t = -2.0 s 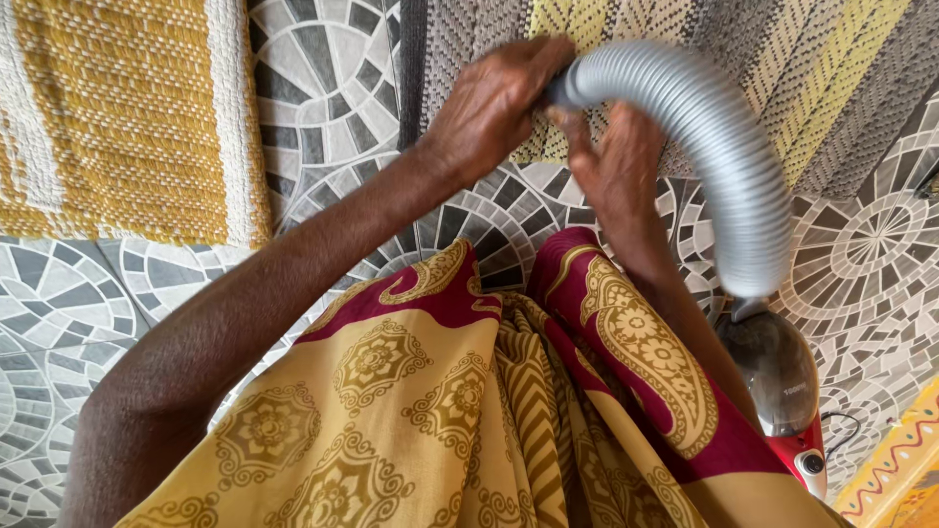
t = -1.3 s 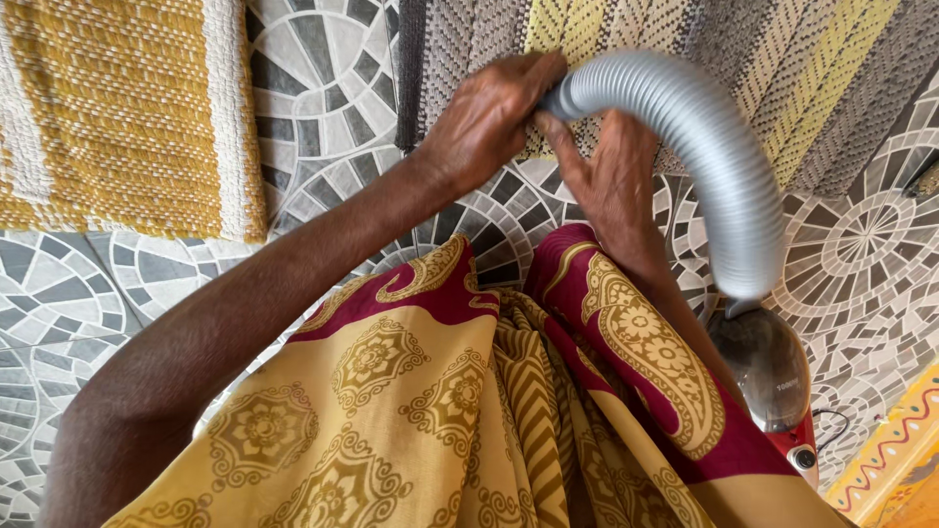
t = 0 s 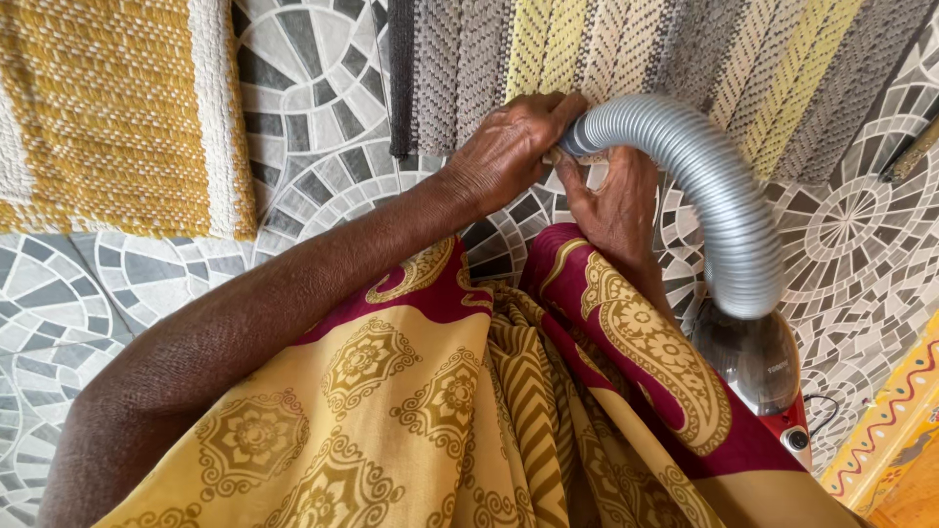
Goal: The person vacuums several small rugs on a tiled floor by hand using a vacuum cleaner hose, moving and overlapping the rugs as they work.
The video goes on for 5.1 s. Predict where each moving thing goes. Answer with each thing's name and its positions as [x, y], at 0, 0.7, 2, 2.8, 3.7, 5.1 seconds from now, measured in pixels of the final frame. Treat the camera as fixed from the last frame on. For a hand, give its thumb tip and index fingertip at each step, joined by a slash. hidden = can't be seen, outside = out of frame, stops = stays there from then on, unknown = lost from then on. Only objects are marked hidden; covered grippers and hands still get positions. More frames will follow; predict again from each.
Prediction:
grey ribbed vacuum hose: [722, 183] [675, 180] [732, 83] [743, 86] [674, 50] [626, 60]
left hand: [543, 141]/[577, 115] [497, 128]/[530, 112] outside outside outside outside
right hand: [562, 149]/[594, 127] [519, 155]/[544, 138] outside [551, 6]/outside outside outside

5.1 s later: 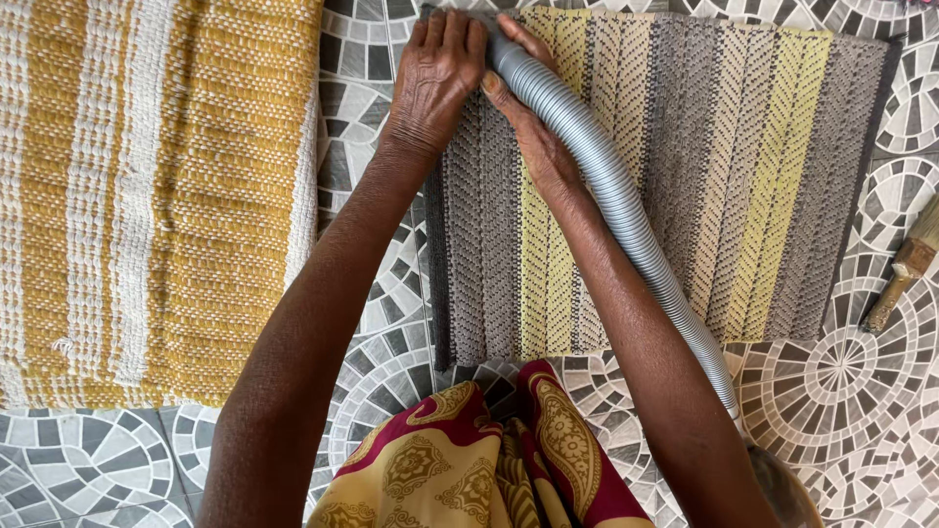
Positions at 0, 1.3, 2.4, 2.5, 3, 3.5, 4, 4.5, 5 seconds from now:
grey ribbed vacuum hose: [622, 205] [618, 236] [626, 238] [626, 236] [615, 232] [611, 244] [629, 227] [643, 231] [620, 237]
grey, yellow and beige striped rug: [653, 183] [653, 183] [653, 183] [653, 183] [684, 162] [680, 171] [643, 172] [655, 178] [656, 178]
left hand: [464, 46]/[470, 25] [469, 67]/[485, 33] [473, 87]/[483, 63] [477, 96]/[484, 69] [471, 115]/[477, 101] [463, 131]/[477, 124] [479, 148]/[493, 136] [482, 147]/[494, 139] [470, 154]/[475, 146]
right hand: [488, 84]/[512, 23] [508, 81]/[502, 37] [502, 112]/[509, 61] [507, 122]/[508, 68] [507, 124]/[502, 104] [511, 137]/[506, 116] [514, 170]/[516, 140] [512, 177]/[507, 142] [504, 182]/[489, 154]

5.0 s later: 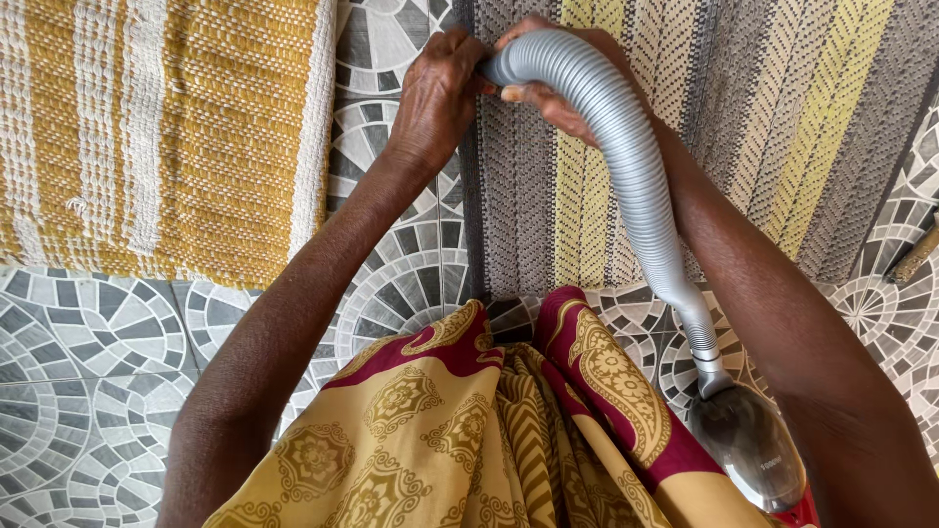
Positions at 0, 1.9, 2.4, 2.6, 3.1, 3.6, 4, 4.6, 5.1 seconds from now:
grey ribbed vacuum hose: [640, 176] [668, 139] [629, 186] [605, 218] [642, 209] [718, 175] [819, 256] [688, 196] [639, 149]
grey, yellow and beige striped rug: [690, 103] [669, 91] [665, 90] [654, 89] [655, 91] [657, 70] [667, 94] [729, 74] [729, 74]
left hand: [479, 84]/[484, 74] [512, 37]/[517, 36] [467, 98]/[489, 88] [463, 142]/[470, 139] [487, 151]/[499, 145] [465, 135]/[429, 111] [449, 120]/[411, 76] [478, 115]/[438, 69] [702, 159]/[695, 105]
right hand: [521, 104]/[504, 74] [527, 60]/[533, 35] [496, 128]/[494, 97] [481, 159]/[488, 130] [499, 171]/[509, 143] [587, 154]/[589, 137] outside [835, 189]/[856, 197] [779, 181]/[824, 172]

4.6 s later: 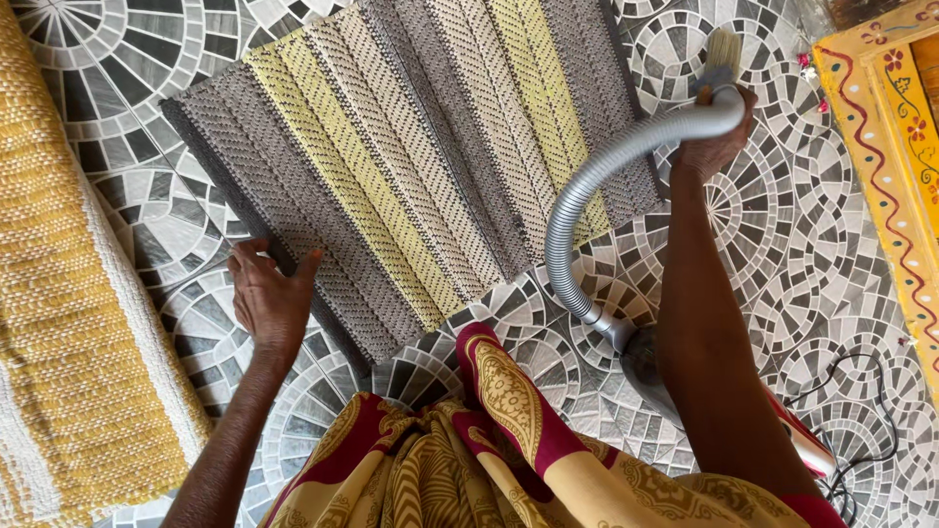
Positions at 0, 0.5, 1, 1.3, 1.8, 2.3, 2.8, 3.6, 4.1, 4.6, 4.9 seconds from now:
grey ribbed vacuum hose: [590, 176] [529, 163] [592, 139] [570, 247] [604, 219] [633, 231] [685, 260] [683, 255] [697, 227] [699, 219] [709, 211]
red and grey handheld vacuum cleaner: [657, 384] [657, 384] [657, 384] [657, 384] [657, 384] [657, 384] [748, 391] [780, 328] [817, 337] [798, 330] [781, 329]
left hand: [319, 255]/[265, 247] [505, 177]/[479, 138] [561, 158]/[570, 134] [645, 198]/[632, 189] [604, 224]/[588, 194] [592, 266]/[613, 222] [648, 290]/[679, 245] [663, 274]/[664, 251] [657, 254]/[674, 214] [657, 244]/[680, 204] [678, 235]/[692, 201]
right hand: [706, 92]/[732, 85] [665, 111]/[697, 80] [657, 110]/[651, 116] [674, 124]/[675, 124] [673, 149]/[709, 120] [752, 524]/[775, 454] [807, 413]/[817, 394] [848, 312]/[850, 293] [896, 370]/[893, 344] [865, 357]/[879, 333] [853, 364]/[853, 335]

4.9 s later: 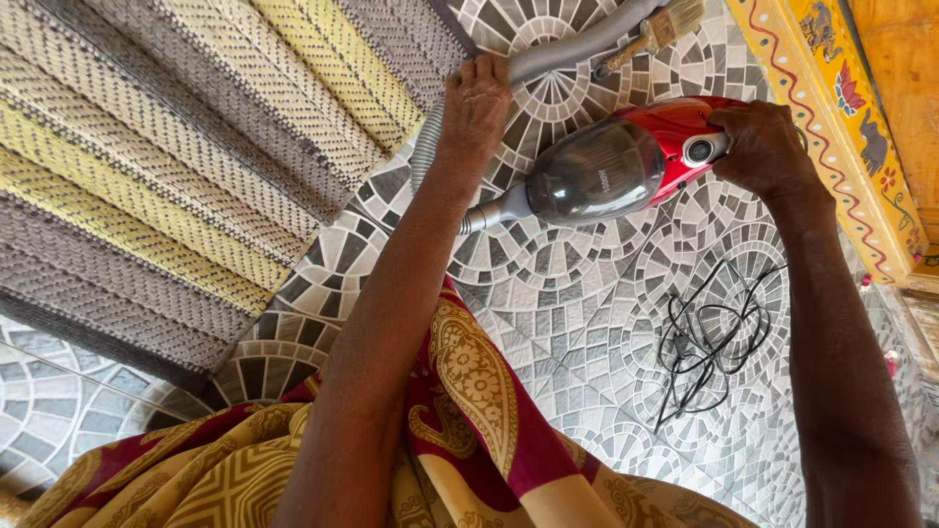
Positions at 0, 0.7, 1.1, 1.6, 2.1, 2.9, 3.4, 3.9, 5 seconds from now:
grey ribbed vacuum hose: [516, 67] [418, 46] [361, 111] stops
red and grey handheld vacuum cleaner: [638, 158] [660, 108] stops
grey, yellow and beige striped rug: [161, 117] [161, 117] [202, 112] [178, 84] [98, 66] [6, 109] outside outside outside
left hand: [503, 110]/[495, 65] [394, 29]/outside [17, 164]/outside outside outside outside outside outside outside
right hand: [717, 159]/[705, 130] outside outside outside outside outside outside outside outside

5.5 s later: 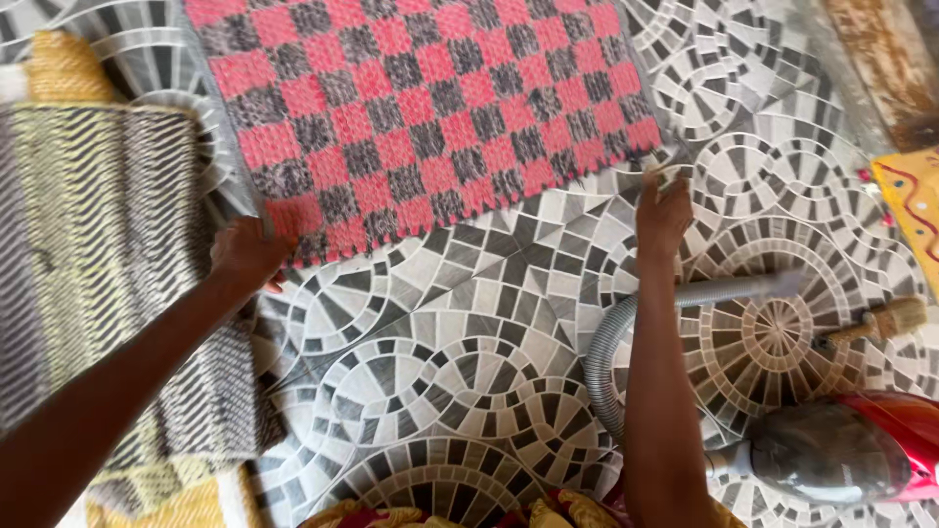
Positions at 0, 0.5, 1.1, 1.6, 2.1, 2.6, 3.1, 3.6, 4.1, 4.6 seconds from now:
grey ribbed vacuum hose: [613, 323] [613, 323] [613, 323] [613, 323] [613, 323] [613, 323] [613, 323] [613, 323] [613, 323] [664, 312]
red and grey handheld vacuum cleaner: [858, 452] [858, 452] [858, 452] [900, 471] outside outside outside stops
pink and grey checkered rug: [425, 95] [542, 109] [411, 214] [413, 225] [401, 244] [392, 249] [427, 225] [466, 200] [452, 254] [444, 265]
left hand: [293, 237]/[284, 253] [268, 222]/[245, 196] [314, 314]/[306, 322] [311, 347]/[303, 354] [292, 364]/[278, 377] [283, 371]/[276, 376] [284, 348]/[276, 357] [237, 321]/[215, 326] [298, 352]/[253, 338] [361, 350]/[336, 323]
right hand: [650, 177]/[678, 180] [783, 21]/[779, 25] [651, 218]/[668, 193] outside outside outside [645, 284]/[670, 256] [661, 248]/[686, 224] [669, 279]/[682, 261] [681, 267]/[704, 264]

